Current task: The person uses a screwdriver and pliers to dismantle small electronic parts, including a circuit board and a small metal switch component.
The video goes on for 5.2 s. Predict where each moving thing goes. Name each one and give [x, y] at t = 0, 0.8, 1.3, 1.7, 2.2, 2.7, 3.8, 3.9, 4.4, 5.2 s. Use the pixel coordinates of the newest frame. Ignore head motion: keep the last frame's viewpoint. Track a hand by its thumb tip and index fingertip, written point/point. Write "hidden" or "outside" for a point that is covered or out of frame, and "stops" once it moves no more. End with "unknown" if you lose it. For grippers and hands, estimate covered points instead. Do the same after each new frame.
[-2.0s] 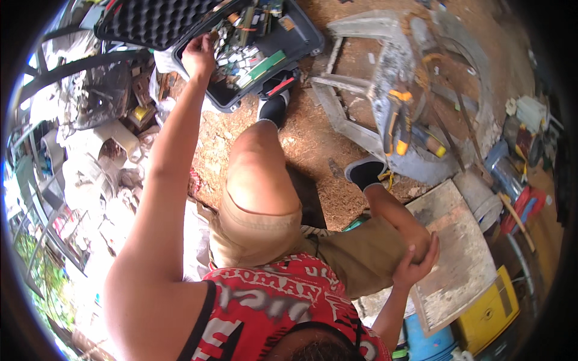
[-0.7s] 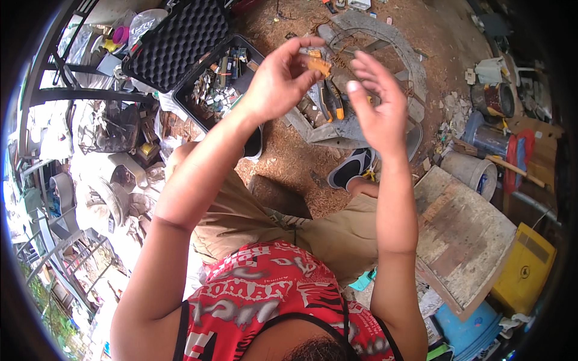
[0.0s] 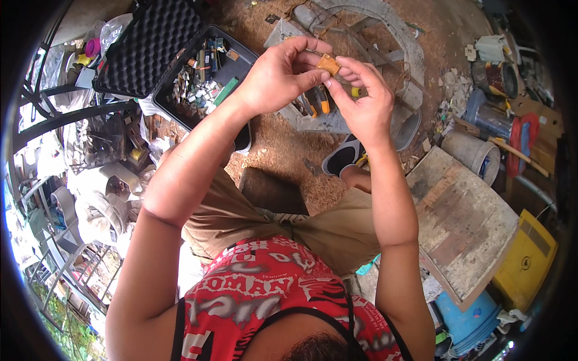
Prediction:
yellow and black screwdriver: [353, 91] [353, 91] [353, 91] [410, 53] [402, 62] [354, 74] [342, 49] [327, 58] [304, 59] [300, 53]
flat orange circuit board piece: [329, 65] [281, 36] [254, 23] [302, 46] [311, 46] [321, 56] [289, 68] stops
left hand: [325, 74]/[328, 50] [228, 6]/outside [241, 13]/[243, 6] [294, 49]/[295, 39] [306, 54]/[308, 39] [316, 67]/[315, 44] [284, 72]/[284, 65] stops
right hand: [330, 80]/[340, 57] [352, 60]/[368, 42] [348, 85]/[359, 65] [437, 67]/[431, 51] [439, 63]/[431, 50] [334, 78]/[346, 46] [366, 53]/[385, 26] [341, 58]/[366, 26] [308, 66]/[321, 34] [297, 62]/[304, 30]

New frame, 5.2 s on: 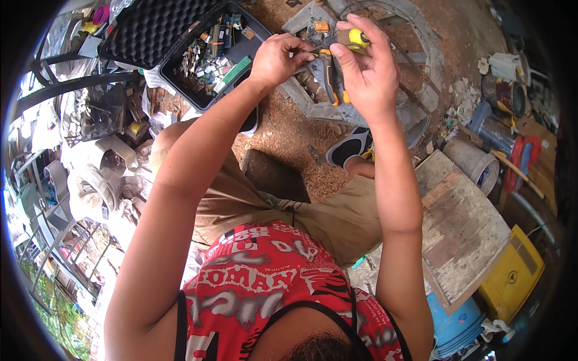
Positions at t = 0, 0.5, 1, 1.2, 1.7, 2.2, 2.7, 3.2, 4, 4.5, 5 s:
yellow and black screwdriver: [340, 39] [336, 38] [335, 36] [330, 35] [330, 38] [332, 38] [327, 40] [327, 35] [333, 46] [352, 53] [367, 99]
orange and black pliers: [329, 67] [329, 67] [329, 67] [329, 67] [329, 67] [412, 59] [372, 70] [443, 52] [432, 89] [354, 91] [354, 91]
flat orange circuit board piece: [313, 52] [314, 53] [321, 56] [318, 55] [320, 53] hidden hidden hidden hidden hidden [316, 30]
left hand: [312, 59]/[310, 49] [311, 59]/[307, 52] [318, 60]/[312, 51] [319, 59]/[312, 51] [320, 59]/[310, 53] [321, 59]/[309, 53] [321, 59]/[310, 54] [320, 61]/[309, 55] [322, 58]/[310, 53] [321, 48]/[313, 43] [313, 41]/[321, 24]
right hand: [335, 47]/[349, 17] [329, 46]/[341, 12] [323, 45]/[337, 8] [327, 40]/[341, 6] [341, 70]/[385, 30] [390, 83]/[419, 65] [377, 100]/[403, 47] [404, 87]/[447, 42] [394, 104]/[435, 80] [394, 85]/[394, 61] [375, 112]/[360, 87]

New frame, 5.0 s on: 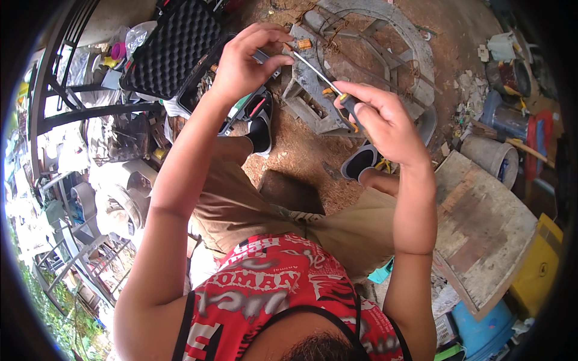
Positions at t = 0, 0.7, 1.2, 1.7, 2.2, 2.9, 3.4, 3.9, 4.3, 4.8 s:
yellow and black screwdriver: [342, 97] [335, 93] [355, 90] [351, 91] [344, 91] [335, 85] [337, 70] [332, 65] [340, 67] [362, 67]
flat orange circuit board piece: [287, 47] [284, 41] [294, 41] [288, 33] [289, 36] [290, 41] [301, 29] [304, 36] [305, 45] [287, 20]
left hand: [288, 57]/[290, 41] [285, 42]/[281, 35] [283, 41]/[288, 32] [282, 34]/[287, 22] [285, 38]/[288, 30] [291, 43]/[294, 32] [298, 33]/[298, 17] [312, 44]/[309, 28] [309, 54]/[312, 39] [265, 17]/[292, 8]
right hand: [351, 107]/[335, 87] [328, 102]/[324, 76] [348, 97]/[345, 69] [347, 96]/[341, 69] [340, 96]/[335, 73] [338, 95]/[332, 73] [342, 91]/[339, 63] [346, 91]/[338, 63] [355, 86]/[346, 68] [367, 82]/[359, 56]

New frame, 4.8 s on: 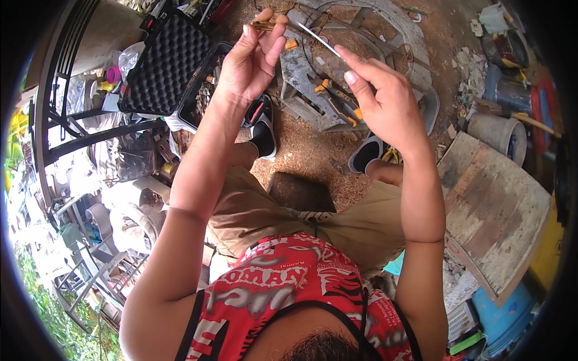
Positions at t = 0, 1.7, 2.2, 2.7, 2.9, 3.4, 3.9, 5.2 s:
yellow and black screwdriver: [345, 60] [358, 69] [352, 80] [342, 75] [348, 70] [375, 57] [316, 82] [306, 40]
flat orange circuit board piece: [264, 25] [323, 61] [322, 63] [318, 63] [318, 62] [304, 40] [235, 25] [253, 16]
left hand: [241, 26]/[267, 13] [315, 61]/[330, 49] [320, 66]/[334, 57] [319, 66]/[328, 58] [318, 63]/[325, 54] [291, 40]/[310, 30] [224, 27]/[234, 22] [238, 20]/[250, 14]
right hand: [352, 75]/[340, 51] [323, 71]/[328, 50] [331, 66]/[332, 59] [326, 62]/[328, 59] [329, 56]/[330, 57] [350, 42]/[352, 31] [318, 85]/[317, 67] [307, 44]/[310, 28]

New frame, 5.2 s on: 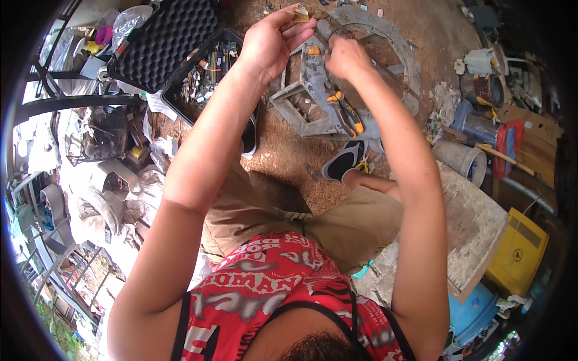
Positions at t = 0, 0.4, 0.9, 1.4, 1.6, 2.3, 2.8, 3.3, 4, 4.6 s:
yellow and black screwdriver: [327, 51] [339, 69] stops
orange and black pliers: [340, 106] [340, 106] [395, 102] [378, 89] [374, 86] [376, 109] [384, 98] [379, 101] [376, 118] [388, 110]
flat orange circuit board piece: [301, 14] [314, 20] [333, 43] [339, 55] [341, 55] [338, 90] [342, 79] [344, 78] [336, 103] [353, 74]
left hand: [286, 12]/[298, 11] [301, 18]/[313, 8] [328, 41]/[334, 35] [338, 54]/[338, 46] [340, 55]/[340, 48] [335, 89]/[336, 82] [339, 78]/[339, 70] [343, 81]/[342, 71] [333, 101]/[345, 73] [350, 74]/[347, 59]
right hand: [328, 55]/[334, 41] [338, 128]/[351, 100] [380, 123]/[378, 123] [385, 119]/[389, 96] [381, 116]/[386, 94] [398, 131]/[390, 130] [401, 126]/[391, 105] [395, 127]/[389, 107] [391, 148]/[384, 148] [397, 145]/[390, 143]

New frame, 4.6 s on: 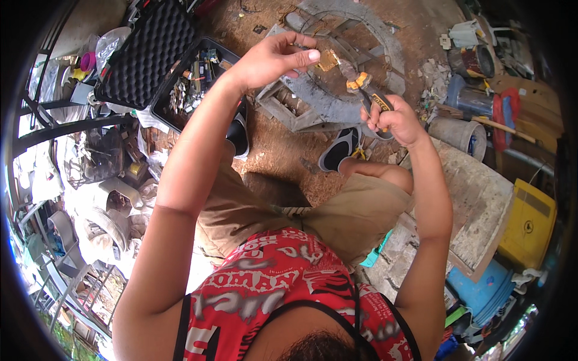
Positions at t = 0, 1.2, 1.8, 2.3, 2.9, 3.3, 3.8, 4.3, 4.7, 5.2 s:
yellow and black screwdriver: [313, 58] [313, 58] [313, 58] [313, 58] [313, 58] [313, 58] [313, 58] [329, 51] [370, 59] [342, 64]
orange and black pliers: [366, 90] [380, 75] [340, 96] [341, 96] [343, 97] [345, 104] stops
flat orange circuit board piece: [327, 60] [306, 45] [313, 62] [420, 120] hidden hidden hidden hidden hidden hidden
small orange metal component: [286, 44] [286, 44] [286, 44] [286, 44] [286, 44] [278, 42] [281, 55] [284, 69] [296, 67] [298, 78]
left hand: [319, 60]/[316, 47] [300, 48]/[294, 46] [305, 62]/[302, 64] [412, 110]/[400, 101] [272, 41]/[266, 33] [277, 47]/[270, 36] [279, 47]/[273, 40] [288, 72]/[284, 61] [300, 75]/[294, 60] [297, 82]/[294, 75]
right hand: [382, 126]/[374, 124] [388, 95]/[389, 86] [343, 118]/[345, 108] [328, 108]/[330, 97] [342, 118]/[343, 110] [344, 119]/[349, 107] [339, 105]/[350, 85] [326, 57]/[332, 43] [388, 60]/[385, 52] [341, 68]/[356, 51]

